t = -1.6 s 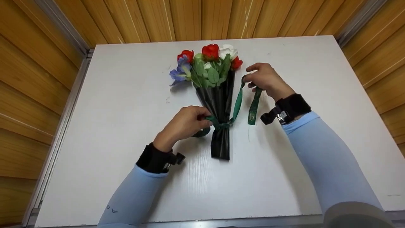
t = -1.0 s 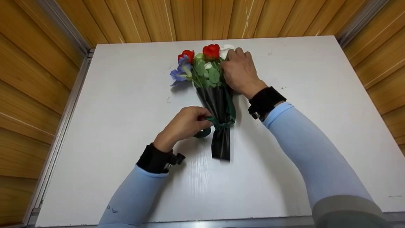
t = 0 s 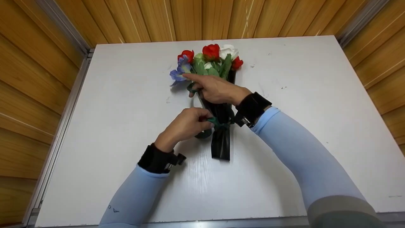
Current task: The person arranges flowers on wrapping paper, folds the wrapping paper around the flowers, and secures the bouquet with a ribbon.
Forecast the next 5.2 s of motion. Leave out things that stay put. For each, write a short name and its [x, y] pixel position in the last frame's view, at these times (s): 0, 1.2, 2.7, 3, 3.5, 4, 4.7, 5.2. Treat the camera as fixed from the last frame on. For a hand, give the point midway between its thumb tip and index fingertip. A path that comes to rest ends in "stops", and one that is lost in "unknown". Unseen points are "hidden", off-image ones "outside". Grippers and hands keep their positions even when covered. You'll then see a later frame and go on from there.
green ribbon: [221, 124] [219, 123] [215, 121] [215, 120] [216, 120] [216, 117] [218, 124] [225, 131]
left hand: [216, 127] [215, 123] [210, 93] [212, 91] [206, 99] [201, 114] [213, 144] [237, 145]
right hand: [197, 88] [206, 92] [219, 112] [219, 112] [220, 110] [222, 105] [219, 103] [215, 104]

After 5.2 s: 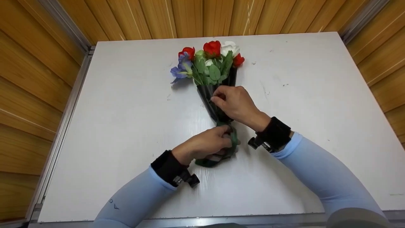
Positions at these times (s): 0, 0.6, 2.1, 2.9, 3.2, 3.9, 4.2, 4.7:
green ribbon: [226, 129] [221, 126] [224, 120] [225, 121] [224, 119] [224, 117] stops
left hand: [237, 142] [256, 135] [225, 110] [225, 110] [225, 110] [227, 111] stops
right hand: [216, 101] [214, 109] [234, 131] [241, 125] [234, 119] [232, 118] [233, 115] [234, 111]

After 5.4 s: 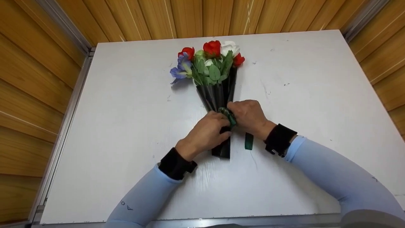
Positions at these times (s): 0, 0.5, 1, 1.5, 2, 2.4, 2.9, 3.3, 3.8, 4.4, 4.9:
left hand: [233, 134] [225, 114] [223, 114] [217, 113] [215, 113] [212, 116] [208, 121] [205, 121] [208, 117] [218, 114] [216, 115]
right hand: [234, 114] [238, 114] [236, 115] [240, 115] [236, 122] [239, 119] [243, 116] [242, 116] [246, 127] [254, 141] [243, 123]

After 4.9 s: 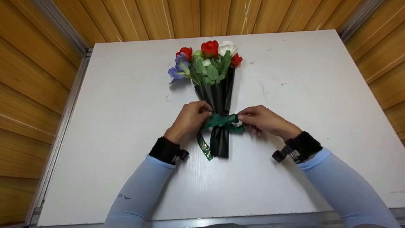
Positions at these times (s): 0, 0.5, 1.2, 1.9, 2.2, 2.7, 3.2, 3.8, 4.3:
left hand: [215, 115] [209, 118] [200, 119] [205, 113] [206, 113] [211, 113] [211, 118] [200, 123] [200, 122]
right hand: [241, 123] [248, 122] [249, 123] [238, 111] [236, 124] [244, 145] [243, 118] [248, 124] [253, 118]

